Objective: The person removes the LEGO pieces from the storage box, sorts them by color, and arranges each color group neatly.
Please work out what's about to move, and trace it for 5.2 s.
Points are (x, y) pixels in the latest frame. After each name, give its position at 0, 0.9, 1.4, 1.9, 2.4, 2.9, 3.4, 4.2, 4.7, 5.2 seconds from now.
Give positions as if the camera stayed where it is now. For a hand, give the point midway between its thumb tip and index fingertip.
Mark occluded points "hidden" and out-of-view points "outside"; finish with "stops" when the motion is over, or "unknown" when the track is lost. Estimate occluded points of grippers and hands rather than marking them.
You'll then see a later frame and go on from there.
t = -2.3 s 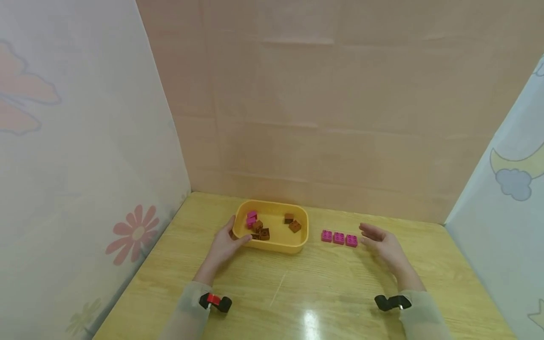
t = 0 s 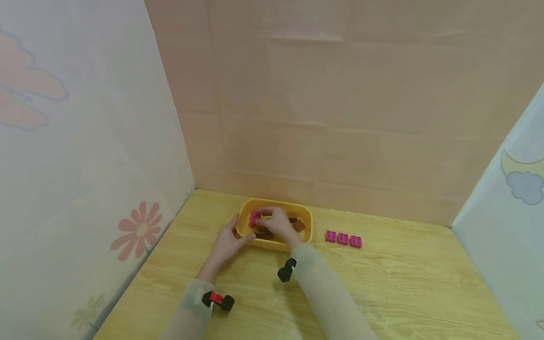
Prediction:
pink LEGO brick: (253, 222) (255, 221) (254, 219) (254, 220) (255, 213) (258, 208) (267, 204) (300, 205) (339, 214) (364, 227)
right hand: (257, 219) (256, 223) (256, 224) (257, 224) (257, 216) (262, 209) (269, 207) (303, 207) (346, 216) (373, 228)

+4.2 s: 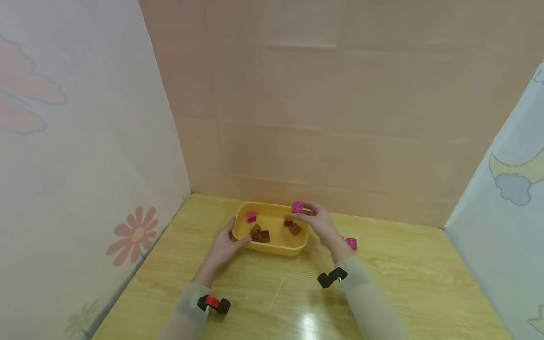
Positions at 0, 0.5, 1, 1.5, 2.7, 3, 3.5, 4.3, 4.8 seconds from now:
pink LEGO brick: (298, 208) (336, 216) (361, 229) (369, 239) (366, 246) stops
right hand: (300, 210) (343, 218) (369, 230) (375, 240) (372, 248) (372, 248) (372, 247) (377, 245) (371, 232)

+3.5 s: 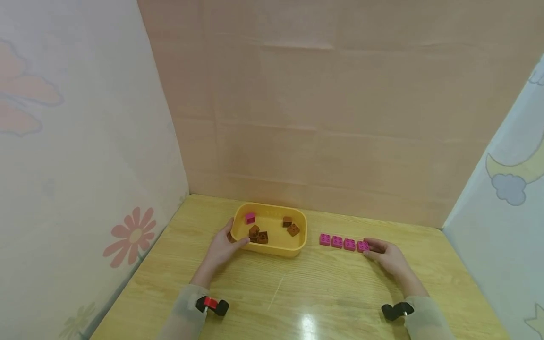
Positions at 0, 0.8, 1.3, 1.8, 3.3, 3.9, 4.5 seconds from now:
right hand: (370, 248) (375, 245) (369, 232) (310, 213) (255, 214) (254, 217) (252, 221)

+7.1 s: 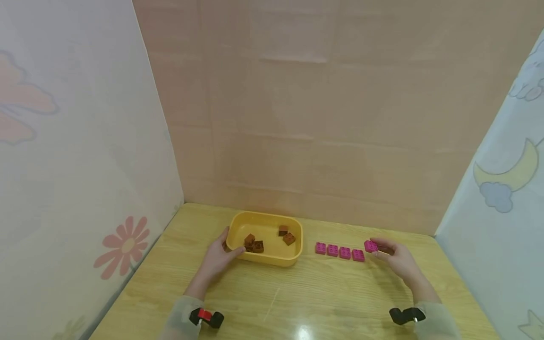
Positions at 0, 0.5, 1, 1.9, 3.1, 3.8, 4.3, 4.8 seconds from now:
right hand: (377, 248) (380, 257) (378, 258) (378, 258) (384, 245) (348, 234) (321, 232) (282, 231)

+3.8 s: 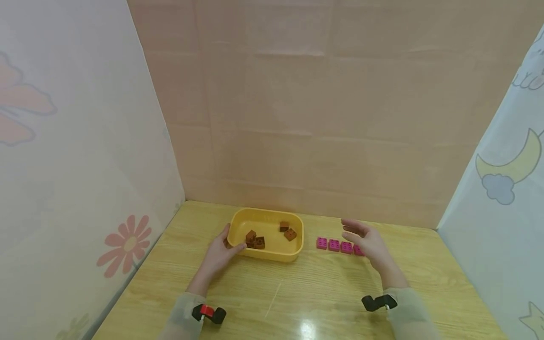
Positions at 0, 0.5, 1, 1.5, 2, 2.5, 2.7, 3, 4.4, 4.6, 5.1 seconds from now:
brown LEGO brick: (251, 235) (251, 235) (251, 235) (251, 235) (251, 235) (251, 235) (251, 235) (251, 236) (259, 224) (266, 222) (279, 222)
right hand: (349, 229) (322, 227) (283, 227) (267, 228) (262, 230) (253, 236) (252, 237) (252, 238) (260, 225) (266, 221) (281, 223)

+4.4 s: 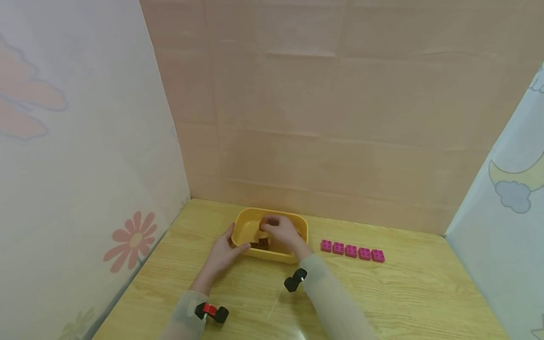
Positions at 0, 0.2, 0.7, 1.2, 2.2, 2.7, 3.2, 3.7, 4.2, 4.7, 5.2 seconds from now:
brown LEGO brick: (264, 225) (270, 222) (284, 223) (311, 229) (330, 259) (327, 261) stops
right hand: (264, 225) (271, 222) (286, 224) (316, 232) (335, 263) (331, 265) (329, 265) (329, 264) (329, 263) (331, 262) (333, 250)

